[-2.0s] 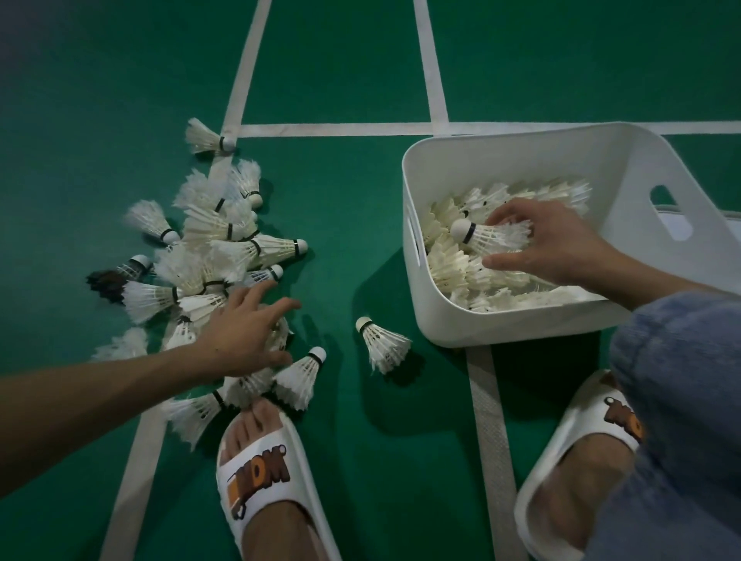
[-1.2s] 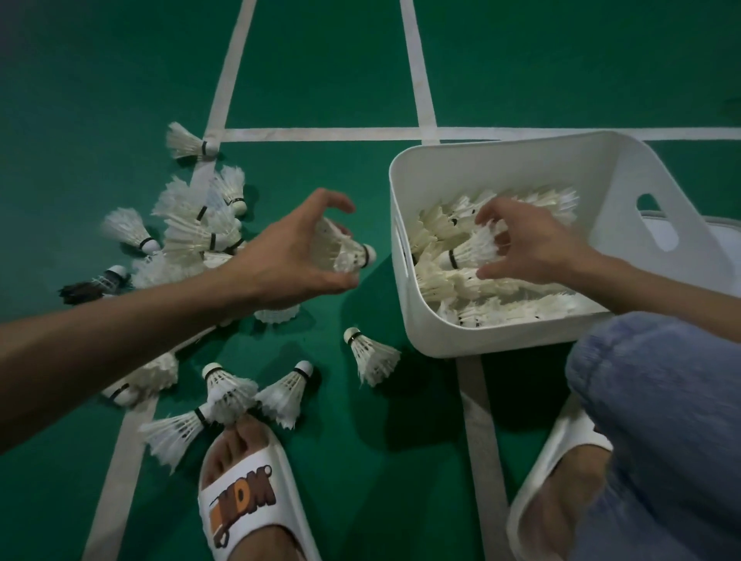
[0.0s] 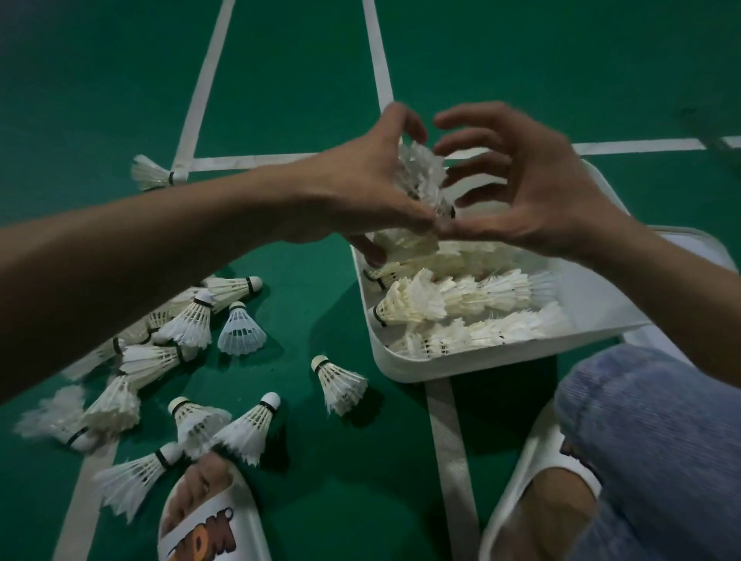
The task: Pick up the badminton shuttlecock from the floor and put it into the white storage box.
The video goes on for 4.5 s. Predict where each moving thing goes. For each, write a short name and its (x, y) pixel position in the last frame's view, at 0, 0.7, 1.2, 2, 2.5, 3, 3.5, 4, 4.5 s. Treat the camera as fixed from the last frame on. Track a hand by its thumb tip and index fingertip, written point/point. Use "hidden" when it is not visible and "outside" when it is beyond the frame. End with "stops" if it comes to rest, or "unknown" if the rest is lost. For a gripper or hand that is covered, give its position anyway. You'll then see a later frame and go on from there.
white feather shuttlecock: (424, 179) (473, 237) (486, 261) (438, 288) hidden hidden hidden hidden hidden
white feather shuttlecock: (401, 239) (438, 252) (414, 257) (410, 245) (454, 283) (452, 282) (474, 260) (464, 264) (453, 272)
left hand: (443, 239)/(432, 151) (448, 301)/(472, 199) (428, 287)/(435, 234) (425, 274)/(427, 233) (461, 296)/(462, 262) (466, 293)/(458, 251) (427, 300)/(437, 264) (415, 300)/(420, 256) (402, 280)/(418, 261)
right hand: (441, 236)/(434, 124) (462, 273)/(454, 183) (473, 283)/(478, 231) (439, 314)/(434, 264) (446, 311)/(427, 257) (473, 304)/(448, 233) (492, 275)/(480, 237) (475, 285)/(469, 247) (457, 292)/(463, 265)

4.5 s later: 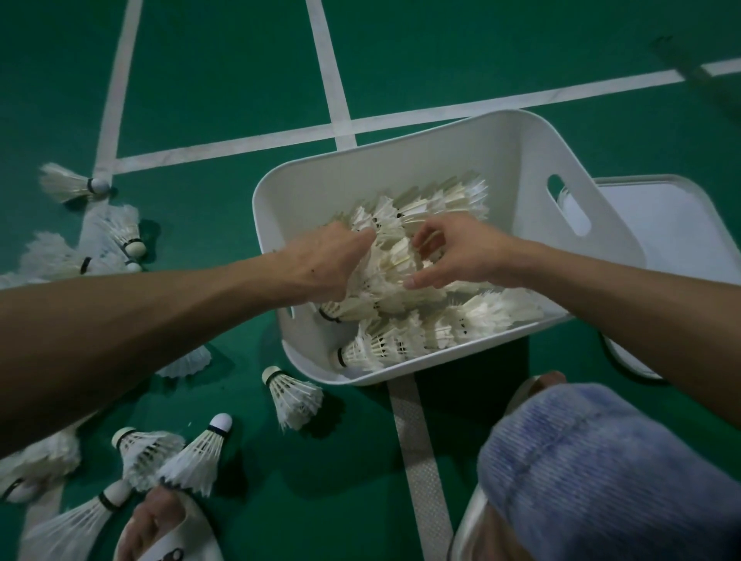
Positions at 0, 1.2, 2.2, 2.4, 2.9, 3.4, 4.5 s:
bluish-white shuttlecock: (185, 362) (185, 362) (185, 362) (185, 362) (175, 356) (176, 350) (174, 214)
cream feather shuttlecock: (172, 308) (172, 308) (172, 308) (172, 308) (172, 308) (162, 303) (139, 195)
white shuttlecock with bright cork: hidden hidden (91, 338) (91, 338) (104, 340) (71, 339) (36, 258)
white shuttlecock with grey cork: hidden hidden hidden hidden (134, 316) (102, 303) (74, 217)
left hand: (344, 276)/(360, 253) (373, 260)/(374, 234) (146, 356)/(130, 291) (143, 358)/(119, 286) (146, 352)/(124, 306) (132, 341)/(123, 298) (117, 259)/(108, 208)
right hand: (403, 285)/(412, 251) (407, 284)/(412, 230) (144, 356)/(130, 282) (144, 358)/(119, 271) (161, 371)/(150, 293) (162, 352)/(159, 285) (178, 235)/(161, 199)

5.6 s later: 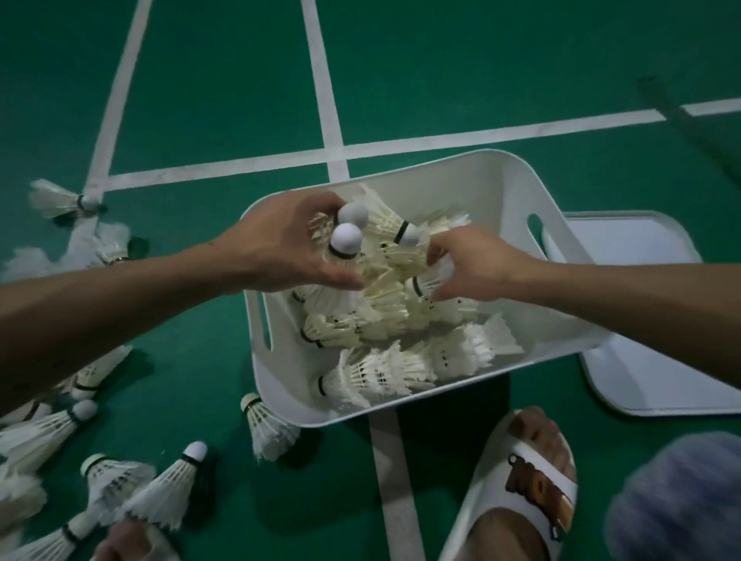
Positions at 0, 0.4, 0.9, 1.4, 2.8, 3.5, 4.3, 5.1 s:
bluish-white shuttlecock: (431, 279) (427, 284) (429, 298) (407, 274) hidden hidden hidden hidden
cream feather shuttlecock: (386, 220) (376, 222) (362, 220) (364, 218) (466, 254) (427, 275) hidden hidden
white shuttlecock with bright cork: (337, 268) (325, 273) (312, 269) (313, 270) (364, 289) (361, 286) (396, 269) (433, 259)
white shuttlecock with grey cork: (340, 221) (330, 226) (327, 228) (327, 229) (380, 264) (381, 263) (411, 227) (454, 225)
left hand: (377, 284)/(361, 229) (362, 290)/(352, 232) (358, 290)/(353, 232) (357, 291)/(354, 230) (385, 320)/(397, 259) (387, 317)/(396, 256) (429, 289)/(422, 220) (452, 272)/(435, 239)
right hand: (429, 296)/(425, 262) (412, 301)/(410, 265) (424, 318)/(429, 283) (406, 295)/(418, 274) (461, 258)/(471, 223) (416, 279)/(432, 250) (438, 261)/(435, 227) (445, 230)/(441, 217)

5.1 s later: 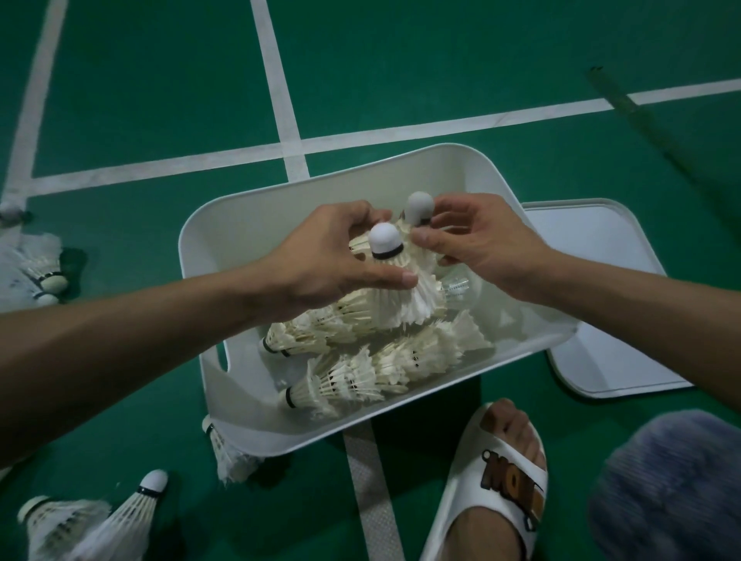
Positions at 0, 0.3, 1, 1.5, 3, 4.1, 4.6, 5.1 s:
white shuttlecock with bright cork: (397, 272) (379, 288) (366, 307) (366, 310) (429, 269) (464, 261) (440, 267) (425, 267)
white shuttlecock with grey cork: (419, 228) (452, 224) (444, 277) (435, 272) hidden hidden hidden hidden
left hand: (419, 280)/(400, 243) (408, 294)/(399, 263) (390, 318)/(392, 286) (390, 319)/(392, 289) (428, 268)/(414, 250) (401, 282)/(441, 236) (403, 290)/(439, 231) (322, 352)/(354, 258)
right hand: (411, 232)/(406, 218) (437, 213)/(442, 211) (429, 291)/(438, 257) (441, 307)/(432, 241) (454, 260)/(442, 225) (486, 264)/(467, 233) (429, 292)/(426, 245) (439, 281)/(429, 244)

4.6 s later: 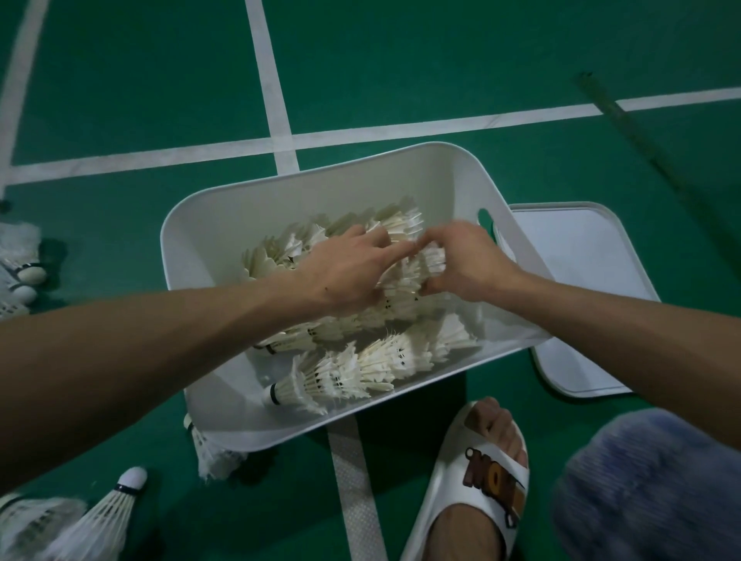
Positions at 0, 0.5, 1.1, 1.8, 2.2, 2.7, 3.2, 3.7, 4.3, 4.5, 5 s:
white shuttlecock with cream cork: (213, 451) (213, 451) (213, 451) (213, 451) (213, 451) (197, 452) (185, 428) (97, 411) (244, 229) (310, 307) (278, 371)
white shuttlecock with bright cork: (105, 518) (105, 518) (105, 518) (105, 518) (105, 518) (93, 495) (112, 500) (14, 452) outside (113, 243) (220, 254)
white feather shuttlecock: (36, 524) (36, 524) (36, 524) (36, 524) (36, 524) (76, 477) (56, 463) outside outside (61, 240) (179, 243)
left hand: (389, 287)/(426, 229) (306, 347)/(340, 254) (291, 336)/(337, 248) (19, 434)/(15, 366) (126, 533)/(111, 461) (97, 502)/(104, 452) (106, 532)/(115, 464) (26, 487)/(29, 424) (35, 316)/(20, 221) (143, 301)/(139, 204) (235, 301)/(236, 230)
right hand: (415, 289)/(413, 243) (424, 279)/(416, 242) (426, 279)/(421, 234) outside (116, 486)/(128, 400) (203, 465)/(160, 406) (187, 458)/(167, 399) (95, 445)/(107, 365) (249, 274)/(239, 201) (317, 337)/(295, 280) (287, 389)/(276, 340)

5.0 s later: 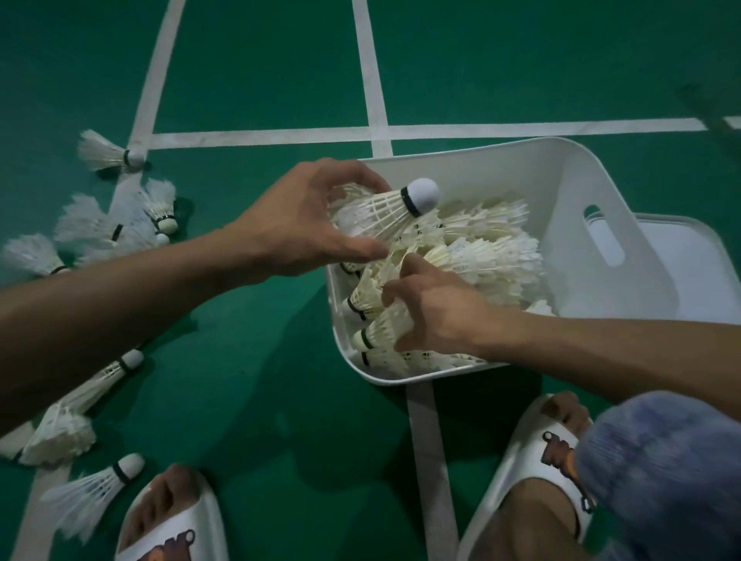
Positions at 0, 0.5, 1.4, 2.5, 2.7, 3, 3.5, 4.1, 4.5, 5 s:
white shuttlecock with bright cork: (386, 211) (385, 218) (410, 231) (421, 296) (418, 306) (418, 325) (404, 330) (402, 317) (410, 326) (410, 326)
white feather shuttlecock: (350, 199) (349, 205) (377, 216) (375, 212) (370, 211) (369, 212) (371, 213) (377, 214) (402, 233) (458, 272)
left hand: (390, 252)/(394, 193) (388, 257)/(391, 201) (414, 264)/(412, 211) (388, 255)/(385, 183) (385, 250)/(382, 181) (383, 249)/(379, 182) (384, 249)/(382, 184) (391, 250)/(390, 186) (414, 274)/(408, 200) (472, 310)/(445, 243)
right hand: (391, 346)/(382, 303) (376, 359)/(370, 301) (449, 247)/(439, 222) (390, 308)/(421, 296) (401, 314)/(416, 295) (412, 341)/(400, 308) (402, 365)/(391, 310) (394, 346)/(392, 292) (424, 318)/(430, 273) (452, 309)/(436, 232)

